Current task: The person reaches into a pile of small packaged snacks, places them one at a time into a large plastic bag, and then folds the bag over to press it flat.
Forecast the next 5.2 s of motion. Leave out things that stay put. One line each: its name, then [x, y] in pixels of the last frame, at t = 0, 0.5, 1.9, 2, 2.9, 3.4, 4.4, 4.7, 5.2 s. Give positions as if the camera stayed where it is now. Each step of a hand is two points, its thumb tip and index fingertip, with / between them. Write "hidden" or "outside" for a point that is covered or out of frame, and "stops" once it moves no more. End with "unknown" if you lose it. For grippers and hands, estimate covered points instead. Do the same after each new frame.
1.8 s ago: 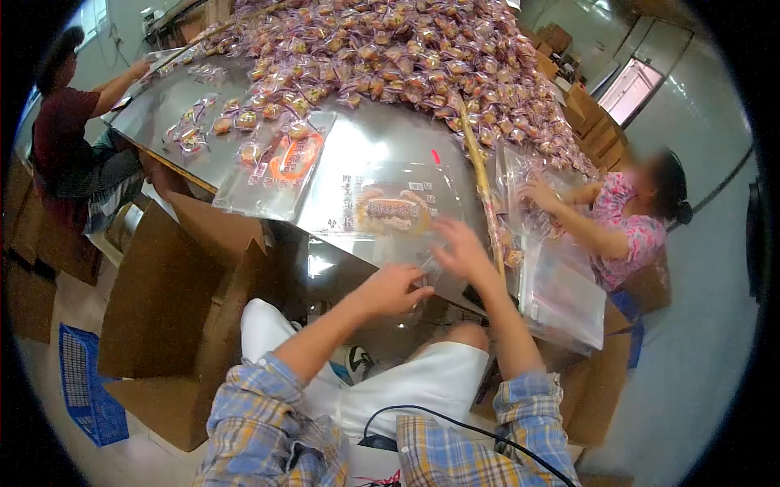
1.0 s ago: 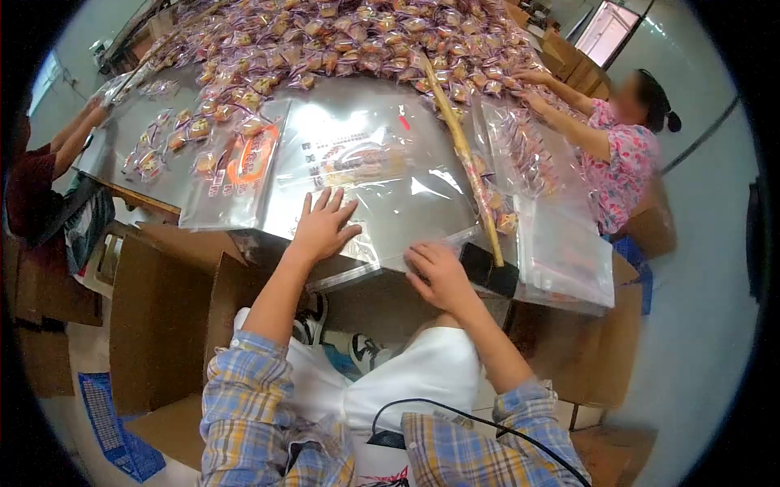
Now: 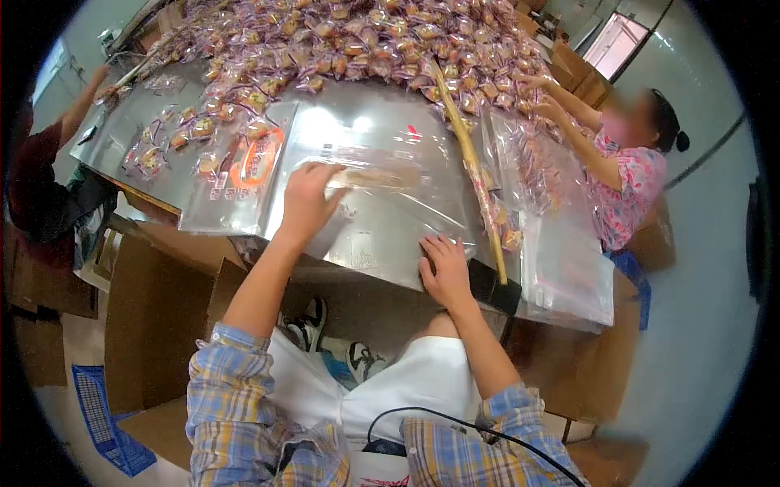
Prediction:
long bamboo stick: [474, 168] [474, 168] [469, 136] [475, 143] [456, 113] stops
left hand: [345, 190]/[341, 168] [316, 208]/[308, 191] [323, 208]/[312, 188] [322, 209]/[313, 189] [321, 211]/[312, 189] [319, 206]/[311, 188] stops
right hand: [425, 260]/[423, 244] [434, 226]/[438, 214] [456, 126]/[454, 105] [462, 132]/[458, 110] [366, 82]/[391, 58] [372, 112]/[377, 76] [421, 86]/[434, 65] [405, 126]/[419, 88] [403, 120]/[412, 92]

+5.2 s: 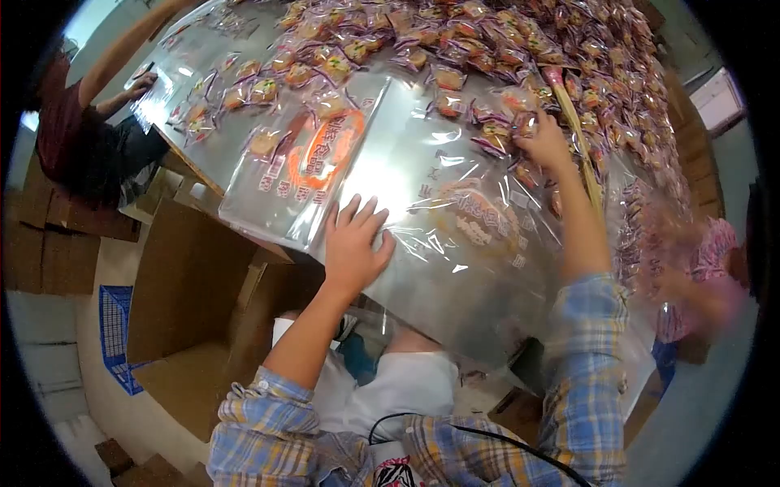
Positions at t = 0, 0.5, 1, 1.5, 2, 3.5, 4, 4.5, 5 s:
large clear printed plastic bag: [470, 222] [468, 223] [474, 225] [480, 229] [484, 265] [439, 338] [453, 294] [439, 321] [464, 312]
small purple-edged snack packet: [522, 107] [516, 139] [560, 139] [547, 122] [536, 327] [451, 307] [442, 275] [441, 296] [457, 273]
small purple-edged snack packet: hidden [535, 173] [565, 184] [553, 167] [528, 364] [481, 320] [479, 314] [478, 308] hidden
left hand: [386, 233]/[384, 213] [383, 232]/[384, 214] [381, 232]/[383, 215] [383, 234]/[383, 217] [407, 291]/[398, 284] [413, 436]/[425, 425] [408, 404]/[371, 367] [435, 414]/[419, 384] [469, 425]/[472, 417]
right hand: [517, 139]/[536, 107] [537, 186]/[539, 149] [557, 198]/[559, 163] [547, 187]/[562, 141] [517, 374]/[531, 324] [460, 331]/[480, 294] [444, 307]/[461, 273] [429, 362]/[428, 334] [485, 270]/[483, 251]

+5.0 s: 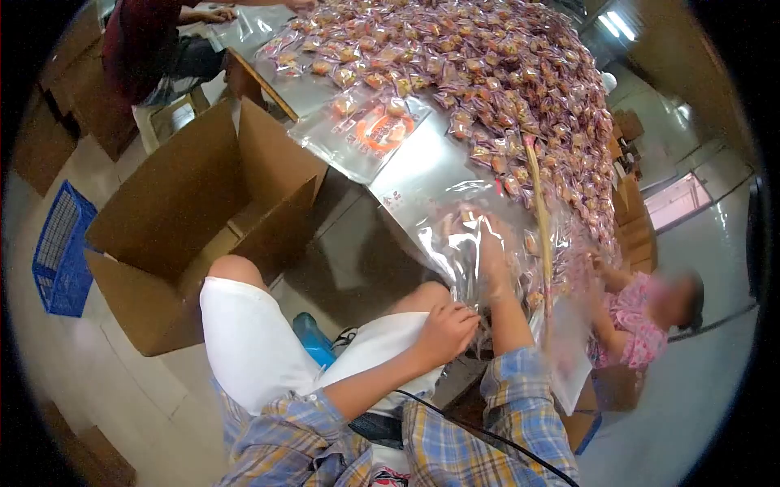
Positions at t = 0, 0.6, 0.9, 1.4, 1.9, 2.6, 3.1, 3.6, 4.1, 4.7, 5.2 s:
large clear printed plastic bag: [466, 241] [461, 226] [461, 225] [453, 234] [457, 235] [455, 238] [456, 235] [463, 233] [457, 235] [454, 239] [455, 231]
small purple-edged snack packet: [456, 226] [446, 230] [446, 227] [436, 231] [447, 235] [439, 238] [449, 235] [444, 258] [428, 214] [426, 230] [409, 213]
left hand: [472, 327]/[475, 317] [448, 313]/[454, 305] [447, 318]/[449, 309] [414, 232]/[408, 233] [405, 269]/[399, 258] [463, 308]/[461, 283] [449, 301]/[450, 282] [441, 288]/[442, 278] [452, 302]/[451, 294] [420, 239]/[397, 227] [436, 254]/[414, 235]
right hand: [474, 229]/[474, 216] [439, 236]/[448, 224] [455, 225]/[453, 222] [423, 241]/[442, 222] [457, 236]/[454, 231] [439, 239]/[450, 229] [451, 238]/[463, 230] [441, 260]/[441, 246] [421, 210]/[436, 199] [421, 245]/[435, 222] [407, 223]/[413, 202]

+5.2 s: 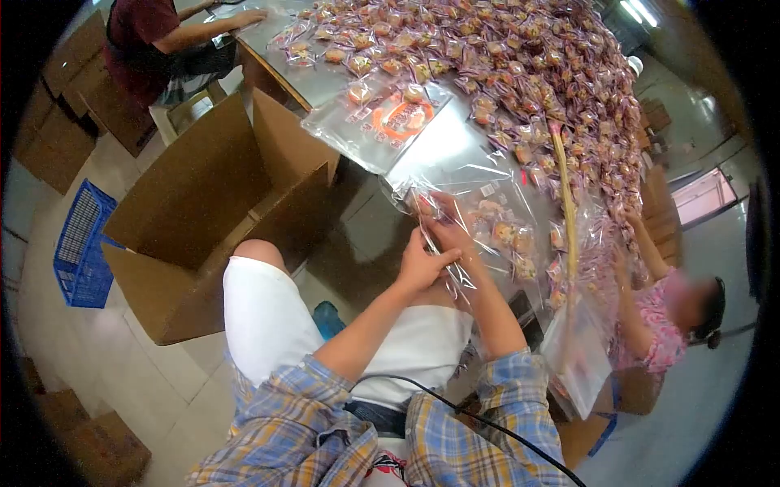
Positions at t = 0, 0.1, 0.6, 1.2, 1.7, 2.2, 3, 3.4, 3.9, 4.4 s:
small purple-edged snack packet: [427, 205] [431, 200] [434, 208] [429, 202] [425, 197] [418, 192] [413, 197] [412, 186] [414, 181] [426, 193]
left hand: [454, 249]/[433, 228] [457, 254]/[441, 230] [413, 186]/[408, 188] [452, 232]/[458, 222] [431, 199]/[392, 178] [426, 197]/[429, 201] [406, 188]/[397, 183] [420, 200]/[404, 188] [420, 198]/[407, 186] [431, 180]/[407, 170]
right hand: [424, 216]/[431, 193] [425, 208]/[434, 187] [436, 226]/[442, 202] [424, 230]/[426, 204] [427, 206]/[438, 188] [421, 204]/[431, 186] [417, 210]/[428, 191] [422, 201]/[427, 189] [421, 202]/[430, 183] [437, 220]/[448, 190]

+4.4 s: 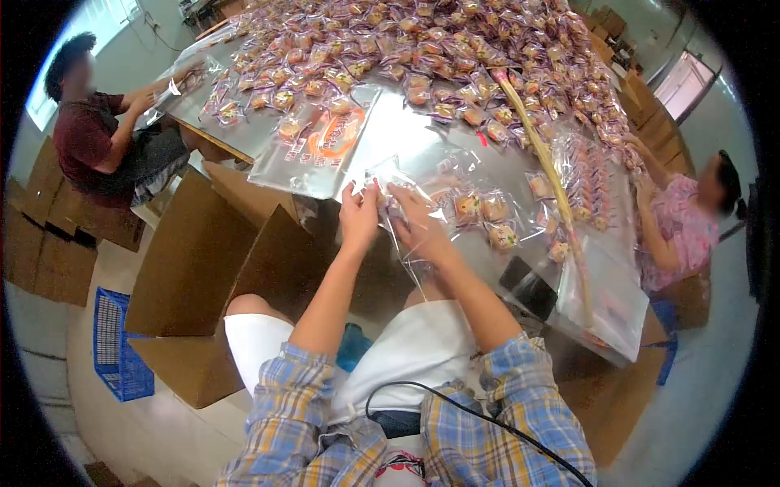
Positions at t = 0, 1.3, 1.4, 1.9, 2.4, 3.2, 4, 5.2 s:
large clear printed plastic bag: [441, 209] [458, 200] [456, 195] [450, 191] [449, 198] [458, 193] [452, 195] [432, 194]
small purple-edged snack packet: [378, 197] [389, 178] [389, 178] [389, 178] [384, 177] [392, 172] [400, 169] [385, 175]
left hand: [372, 185]/[354, 183] [373, 192]/[356, 181] [384, 197]/[373, 189] [391, 204]/[387, 204] [374, 164]/[362, 150] [397, 174]/[396, 155] [401, 178]/[394, 155] [394, 176]/[373, 151]
right hand: [394, 221]/[392, 189] [416, 186]/[422, 165] [410, 186]/[425, 154] [423, 167]/[442, 144] [396, 192]/[401, 172] [403, 187]/[406, 164] [436, 168]/[446, 150] [401, 188]/[393, 154]

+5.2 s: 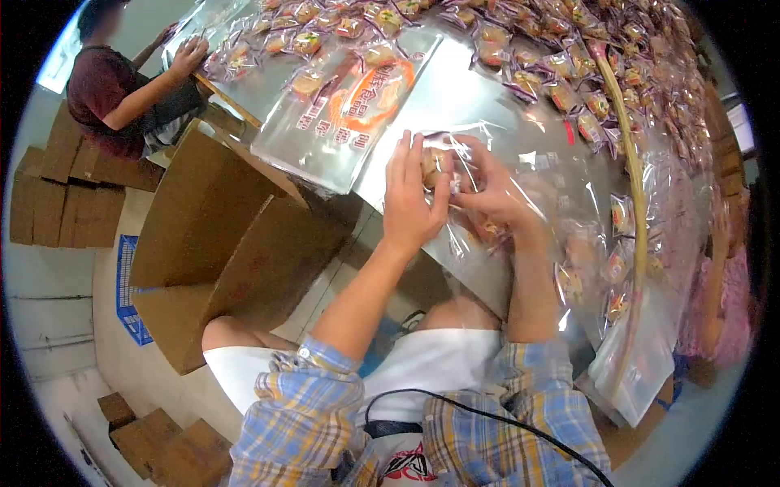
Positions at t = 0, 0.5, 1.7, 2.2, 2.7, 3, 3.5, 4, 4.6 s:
small purple-edged snack packet: [433, 167] [429, 185] [408, 178] [404, 175] [407, 179] [410, 176] [411, 176] [413, 173] [415, 169]
small purple-edged snack packet: [487, 229] [487, 229] [487, 229] [487, 229] [487, 229] [487, 229] [476, 166] [447, 158] [447, 156]
left hand: [443, 178]/[417, 136] [435, 172]/[397, 134] [418, 171]/[400, 148] [418, 174]/[399, 149] [419, 172]/[407, 155] [419, 171]/[408, 155] [423, 173]/[410, 155] [428, 175]/[403, 146] [430, 175]/[405, 145]
right hand: [450, 197]/[447, 141] [452, 195]/[448, 156] [429, 200]/[427, 158] [426, 189]/[421, 155] [439, 182]/[429, 155] [469, 193]/[458, 164] [474, 161]/[488, 138] [457, 186]/[455, 148] [473, 172]/[469, 142]

